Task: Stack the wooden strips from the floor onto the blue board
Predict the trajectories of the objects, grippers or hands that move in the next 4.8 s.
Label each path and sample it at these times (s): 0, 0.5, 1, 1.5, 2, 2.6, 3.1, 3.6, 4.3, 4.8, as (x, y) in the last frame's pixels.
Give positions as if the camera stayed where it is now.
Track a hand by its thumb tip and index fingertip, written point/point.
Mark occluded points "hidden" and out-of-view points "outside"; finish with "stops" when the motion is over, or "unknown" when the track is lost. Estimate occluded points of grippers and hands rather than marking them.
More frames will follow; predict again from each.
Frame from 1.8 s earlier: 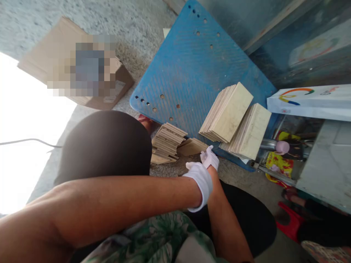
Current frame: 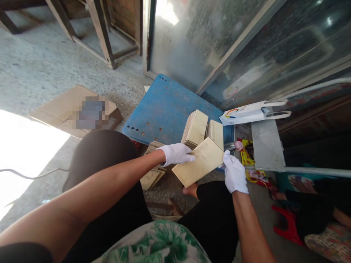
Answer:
pale wooden strip: (199, 161) (198, 152) (197, 129) (200, 125) (200, 127) (205, 128) (203, 128) (198, 127) stops
left hand: (195, 159)/(191, 161) (198, 140)/(196, 148) (198, 118)/(191, 126) (199, 118)/(192, 123) (197, 121)/(193, 125) (199, 129)/(193, 125) (196, 130)/(193, 127) (195, 125)/(192, 128) (195, 128)/(187, 125) (201, 125)/(195, 122)

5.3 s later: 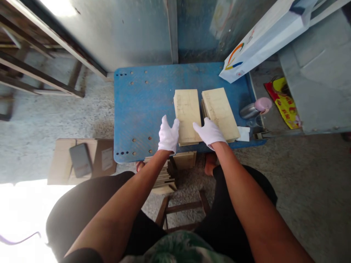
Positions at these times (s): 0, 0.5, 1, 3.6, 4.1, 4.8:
pale wooden strip: (185, 161) (185, 161) (185, 161) (193, 119) (187, 117) (187, 116)
left hand: (178, 120)/(166, 116) (185, 167)/(178, 152) (184, 168)/(181, 152) (183, 113)/(187, 114) (178, 111)/(180, 110) (180, 113)/(181, 113)
right hand: (193, 124)/(201, 123) (202, 120)/(208, 120) (207, 118)/(210, 120) (210, 107)/(201, 120) (198, 113)/(197, 120) (197, 119)/(200, 123)

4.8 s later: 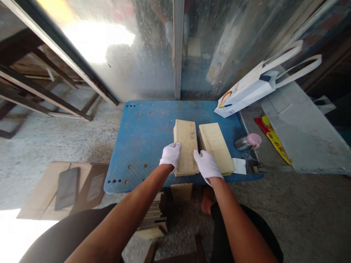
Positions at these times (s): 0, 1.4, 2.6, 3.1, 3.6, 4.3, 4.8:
pale wooden strip: (182, 193) (182, 193) (179, 197) (171, 198) (159, 176) (187, 148) (184, 146)
left hand: (180, 144)/(181, 143) (185, 160)/(178, 155) (160, 187)/(159, 183) (164, 208)/(166, 190) (169, 172)/(177, 170) (187, 157)/(185, 153) (181, 152)/(177, 153)

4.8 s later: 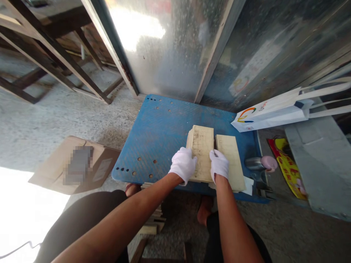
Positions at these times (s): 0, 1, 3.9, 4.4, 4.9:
pale wooden strip: hidden hidden outside (139, 257) outside
left hand: (197, 158)/(191, 157) (201, 158)/(186, 153) (139, 239)/(142, 225) unknown
right hand: (212, 151)/(212, 150) (208, 157)/(210, 162) (153, 243)/(158, 236) (151, 250)/(153, 244) (151, 242)/(158, 231)

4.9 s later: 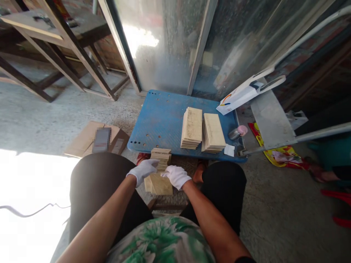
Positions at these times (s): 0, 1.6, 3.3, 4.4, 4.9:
pale wooden strip: (161, 184) hidden (173, 130) stops
right hand: (161, 175)/(165, 174) (200, 106)/(194, 114) (195, 107)/(193, 115) stops

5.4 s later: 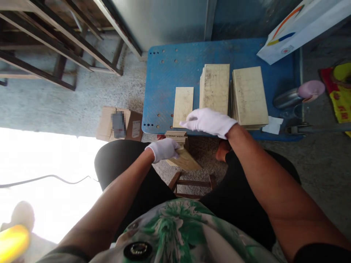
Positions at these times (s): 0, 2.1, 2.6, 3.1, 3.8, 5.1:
pale wooden strip: (185, 159) hidden hidden hidden (181, 101) (186, 106)
right hand: (180, 126)/(188, 127) (209, 74)/(199, 86) (215, 72)/(204, 85) (215, 73)/(203, 86) (211, 74)/(201, 87) (216, 67)/(203, 86)

